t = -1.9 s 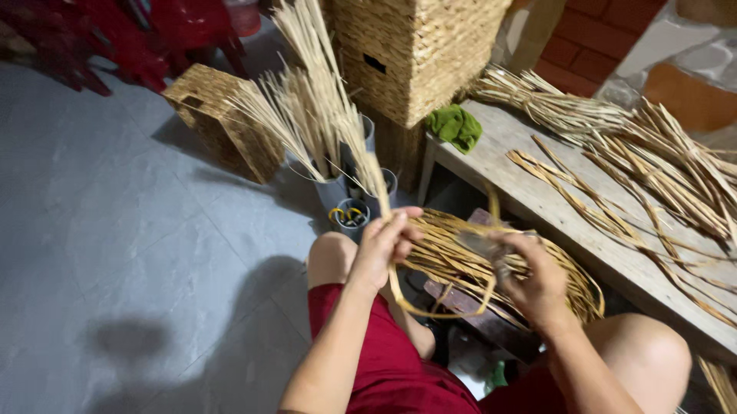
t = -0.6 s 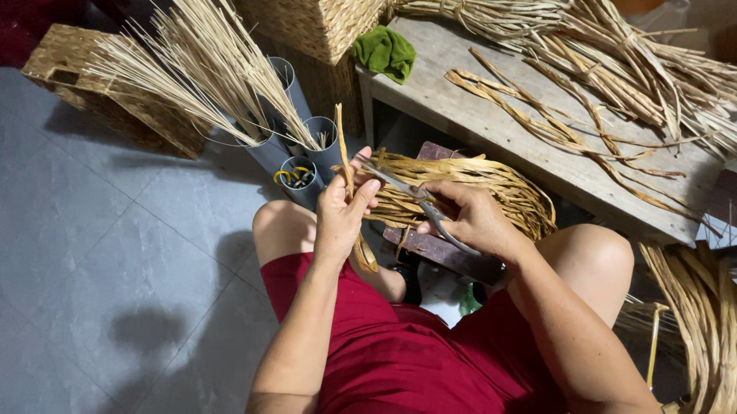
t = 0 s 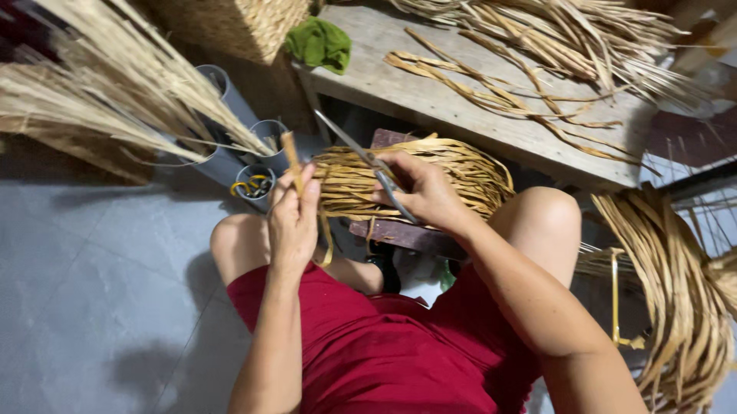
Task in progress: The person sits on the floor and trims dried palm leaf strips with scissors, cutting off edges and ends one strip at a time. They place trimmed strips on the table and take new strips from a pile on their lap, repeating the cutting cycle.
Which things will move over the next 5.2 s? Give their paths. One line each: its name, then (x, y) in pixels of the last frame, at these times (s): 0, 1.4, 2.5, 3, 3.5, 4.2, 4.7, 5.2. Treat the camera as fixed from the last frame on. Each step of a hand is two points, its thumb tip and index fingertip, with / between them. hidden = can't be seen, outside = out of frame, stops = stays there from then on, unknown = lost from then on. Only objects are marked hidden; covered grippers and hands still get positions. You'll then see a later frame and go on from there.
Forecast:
large metal scissors: (377, 168) (531, 50) (526, 335) (524, 183) (529, 182) (507, 108) (520, 106) (464, 116)
dried palm leaf strip: hidden hidden hidden hidden hidden hidden (363, 147) (388, 138)
left hand: (313, 185)/(311, 168) (329, 199)/(327, 180) unknown
right hand: (374, 199)/(374, 166) (537, 30)/(538, 20) (514, 334)/(539, 320) (524, 211)/(548, 177) (527, 205)/(538, 176) (482, 100)/(497, 87) (495, 104)/(512, 86) (452, 131)/(458, 108)

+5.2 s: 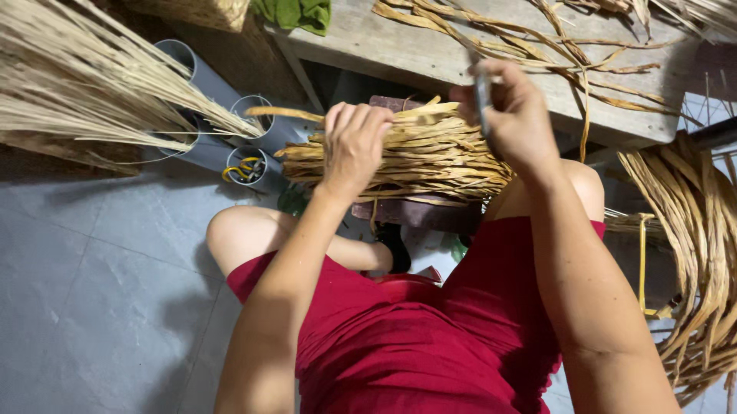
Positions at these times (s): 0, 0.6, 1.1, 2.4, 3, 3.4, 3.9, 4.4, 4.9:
large metal scissors: (480, 83) (408, 132) (392, 180) (390, 179) (385, 182) (385, 182) (368, 196) (375, 207) (351, 262)
dried palm leaf strip: (391, 117) (364, 146) (337, 182) (360, 218) (367, 220) (366, 212) (327, 205) (312, 261) (322, 245)
left hand: (387, 124)/(388, 120) (340, 172)/(342, 148) (246, 156)/(251, 126) (336, 188)/(339, 183) (347, 187)/(352, 182) (345, 185)/(350, 185) (250, 207)/(259, 190) (184, 177)/(198, 182) (304, 158)/(319, 143)
right hand: (466, 103)/(472, 74) (409, 161)/(405, 133) (412, 202)/(392, 181) (396, 227)/(388, 166) (388, 228)/(387, 167) (385, 222)/(389, 168) (391, 216)/(373, 182) (386, 209)/(380, 186) (377, 261)/(346, 244)

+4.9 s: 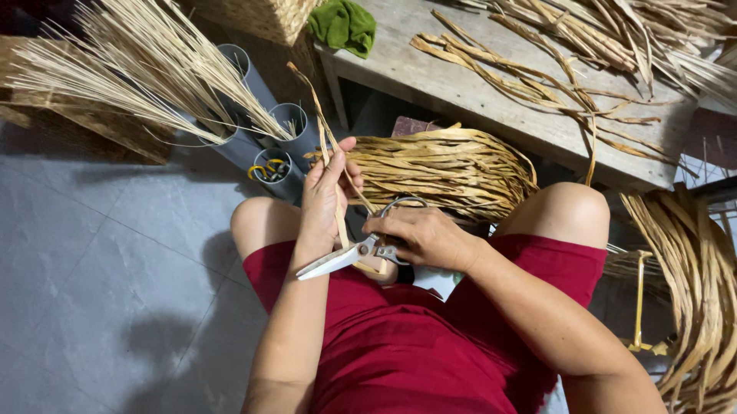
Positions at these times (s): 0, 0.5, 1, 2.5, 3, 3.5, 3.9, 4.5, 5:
large metal scissors: (368, 247) (425, 155) (422, 154) (717, 136) (690, 123) (588, 114) (438, 159) (405, 202) (432, 169)
dried palm leaf strip: (343, 230) (340, 234) (337, 244) hidden hidden hidden hidden hidden hidden
dried palm leaf strip: hidden hidden hidden hidden (424, 135) (444, 132) (375, 139) (343, 215) (377, 276)
left hand: (338, 151)/(352, 142) (338, 170)/(344, 158) (355, 190)/(358, 175) unknown
right hand: (391, 251)/(367, 228) (408, 190)/(425, 150) (411, 184)/(422, 154) (702, 153)/(671, 126) (675, 136)/(646, 118) (535, 139)/(552, 115) (431, 189)/(432, 159) (404, 227)/(400, 203) (421, 195)/(423, 158)

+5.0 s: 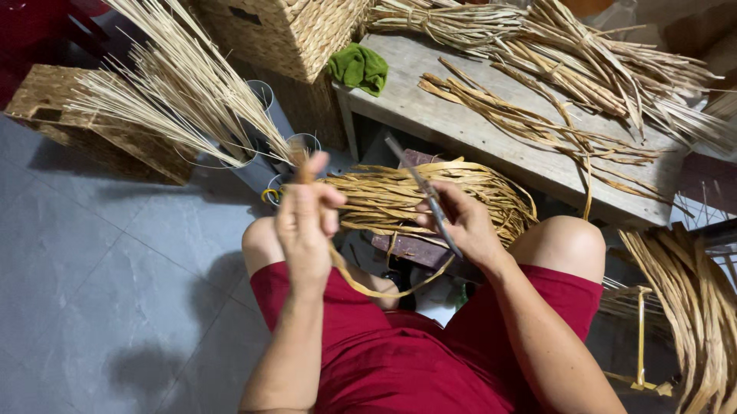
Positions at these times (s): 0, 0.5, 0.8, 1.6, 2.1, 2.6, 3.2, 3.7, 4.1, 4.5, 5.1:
large metal scissors: (431, 195) (433, 199) (431, 200) (424, 206) (418, 204) (386, 250) (418, 242) (366, 307) (404, 252) (435, 210) (428, 190)
dried palm leaf strip: (374, 292) (393, 300) (402, 309) (411, 308) (403, 298) (335, 283) (301, 278) (377, 344) (344, 265) (329, 270) (321, 275)
left hand: (300, 185)/(327, 186) (386, 192)/(396, 182) (400, 200)/(407, 196) (402, 200)/(408, 199) (369, 192)/(378, 188) (146, 219)/(157, 200) (158, 200)/(167, 191) (430, 241)/(446, 240) (368, 195)/(374, 175) (359, 206)/(370, 188) (331, 201)/(337, 194)
right hand: (420, 219)/(423, 185) (416, 236)/(432, 186) (413, 237)/(433, 185) (407, 235)/(423, 195) (406, 244)/(408, 207) (380, 265)/(375, 246) (410, 279)/(403, 250) (383, 303)/(366, 281) (408, 265)/(412, 229) (423, 240)/(429, 202) (415, 213)/(418, 199)

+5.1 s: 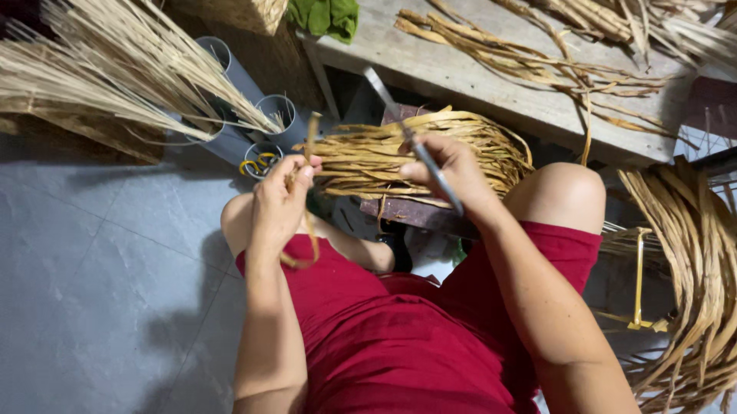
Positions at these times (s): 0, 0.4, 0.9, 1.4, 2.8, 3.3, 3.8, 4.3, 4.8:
large metal scissors: (415, 144) (537, 100) (676, 118) (680, 113) (597, 105) (464, 136) (407, 186) (424, 167) (445, 158)
dried palm leaf strip: (309, 247) (296, 215) (427, 108) (517, 34) hidden hidden hidden hidden hidden
dried palm leaf strip: hidden hidden hidden hidden (430, 115) (401, 99) (359, 158) (364, 188) (415, 238)
left hand: (309, 167)/(315, 158) (252, 118)/(266, 113) unknown
right hand: (402, 171)/(405, 156) (521, 112)/(510, 103) (659, 136)/(629, 114) (666, 131)/(634, 114) (582, 110)/(563, 103) (448, 160)/(460, 125) (411, 206)/(405, 180) (412, 195)/(415, 155) (422, 184)/(432, 140)

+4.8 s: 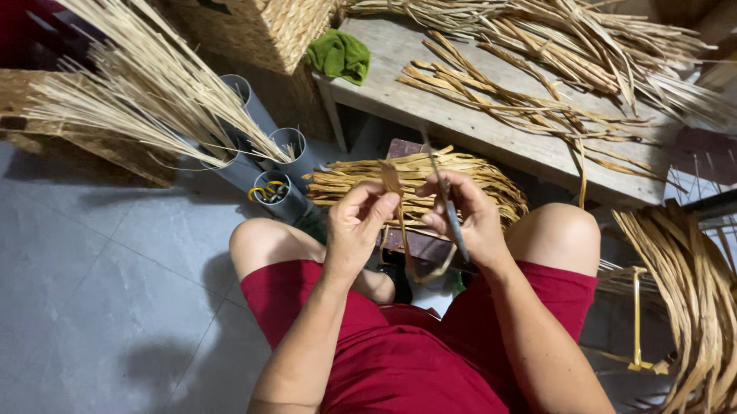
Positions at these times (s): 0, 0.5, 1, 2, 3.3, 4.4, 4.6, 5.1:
large metal scissors: (444, 195) (469, 187) (476, 185) (471, 185) (411, 205) (405, 209) (408, 212) (392, 214)
dried palm leaf strip: (415, 270) (418, 274) (427, 281) (418, 245) (415, 272) (425, 280) (424, 278) (351, 213)
left hand: (395, 198)/(396, 186) (419, 221)/(422, 213) (430, 222)/(431, 216) (420, 213)/(410, 199) (387, 202)/(384, 197) (381, 198)/(381, 194) (376, 197)/(376, 189) (233, 193)/(235, 180)
right hand: (422, 219)/(432, 178) (434, 214)/(448, 176) (438, 207)/(450, 176) (431, 208)/(449, 177) (395, 238)/(413, 193) (389, 235)/(410, 201) (389, 233)/(408, 203) (408, 238)/(404, 206)

